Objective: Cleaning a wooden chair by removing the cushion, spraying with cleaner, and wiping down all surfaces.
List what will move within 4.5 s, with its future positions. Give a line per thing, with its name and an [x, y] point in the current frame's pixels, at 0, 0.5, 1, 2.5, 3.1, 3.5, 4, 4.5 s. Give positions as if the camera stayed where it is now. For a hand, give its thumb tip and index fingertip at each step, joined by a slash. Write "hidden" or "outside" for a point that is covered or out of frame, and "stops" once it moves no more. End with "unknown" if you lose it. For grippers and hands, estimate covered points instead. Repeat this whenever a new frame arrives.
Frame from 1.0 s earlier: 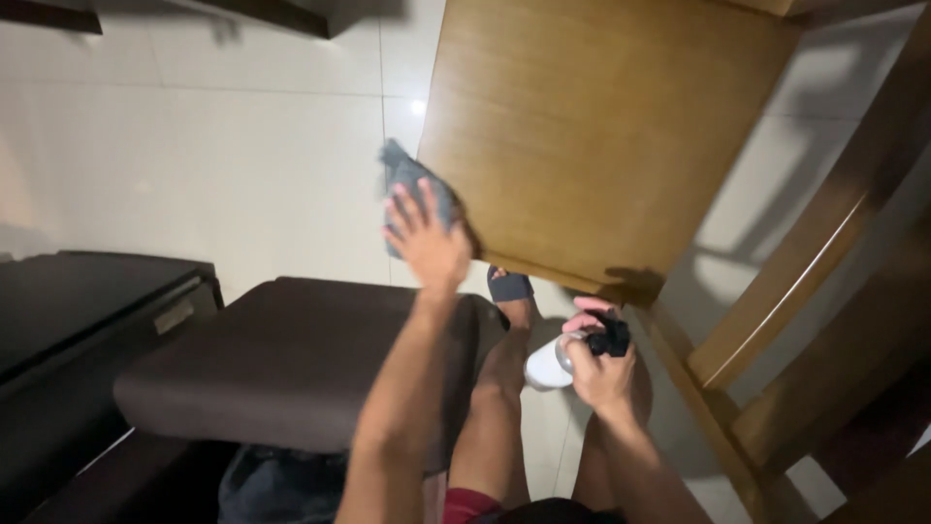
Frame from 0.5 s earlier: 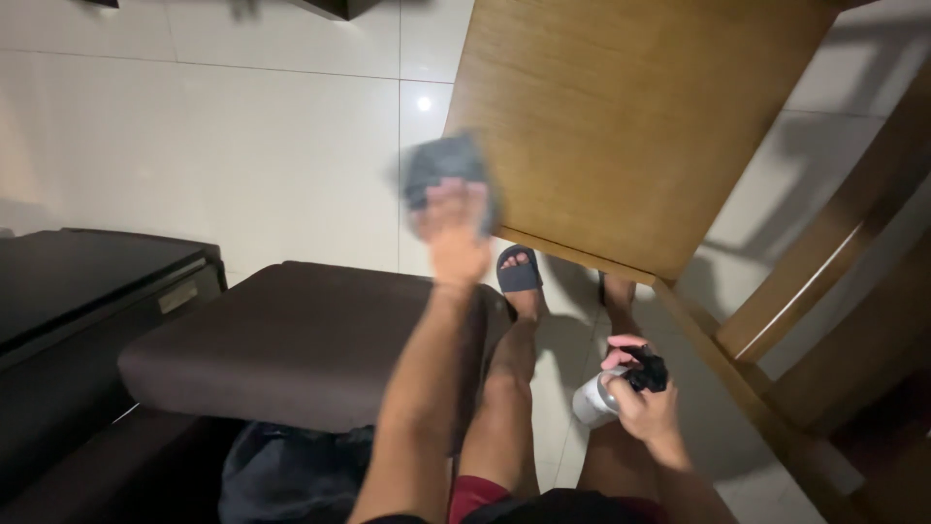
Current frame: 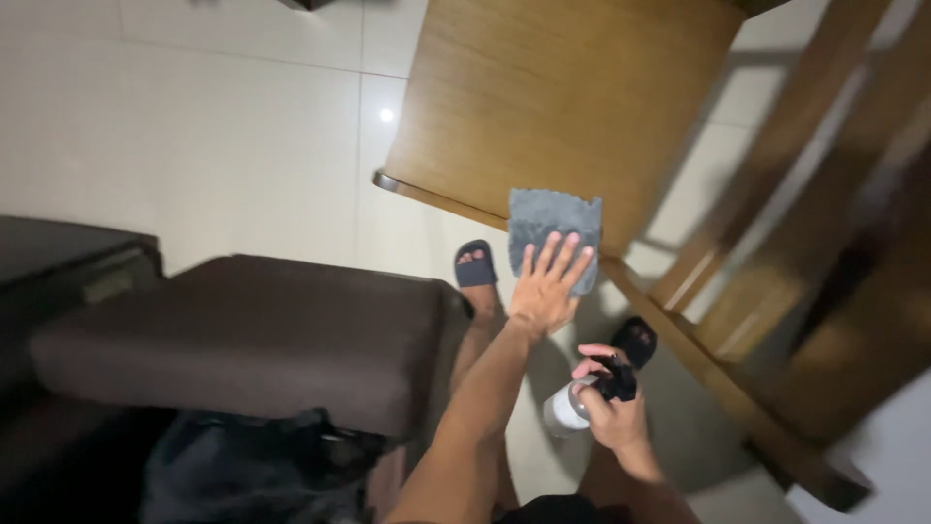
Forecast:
grey cleaning cloth: [554, 233] [546, 239] [581, 345] [623, 305] [618, 290] [646, 333] [587, 282] [628, 315]
spray bottle with black trigger: [582, 400] [700, 430] [637, 362] [644, 316] [671, 314] [672, 311] [660, 297] [678, 281]
left hand: [578, 298]/[590, 248] [586, 292]/[584, 247] [570, 341]/[586, 334] [659, 298]/[612, 310] [639, 282]/[634, 301] [671, 316]/[670, 354] [580, 292]/[575, 274] [616, 317]/[620, 296]
right hand: [583, 388]/[585, 354] [699, 410]/[692, 377] [633, 347]/[633, 339] [640, 316]/[643, 299] [672, 315]/[677, 301] [679, 312]/[687, 294] [663, 297]/[669, 280] [679, 279]/[700, 270]

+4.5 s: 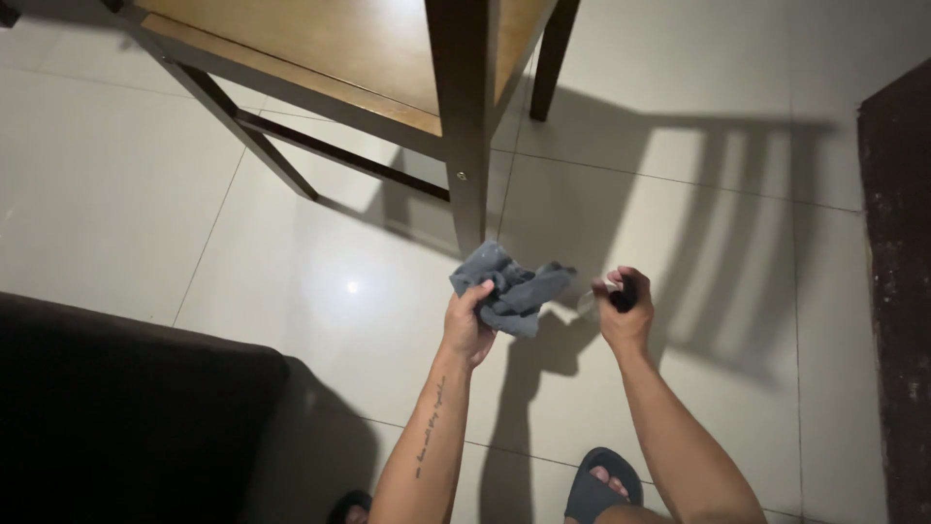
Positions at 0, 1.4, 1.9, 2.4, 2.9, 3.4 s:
grey cleaning cloth: [508, 288] [450, 181] [462, 222] [465, 243] [467, 202] [457, 209]
spray bottle with black trigger: [599, 298] [600, 279] stops
left hand: [485, 282]/[496, 262] [445, 203]/[467, 166] [473, 228]/[463, 210] [506, 252]/[475, 227] [510, 215]/[465, 186] [502, 228]/[465, 204]
right hand: [596, 284]/[621, 270] [488, 188]/[500, 156] [471, 236]/[481, 219] [475, 265]/[479, 246] [469, 226]/[468, 216] [461, 203]/[471, 190]

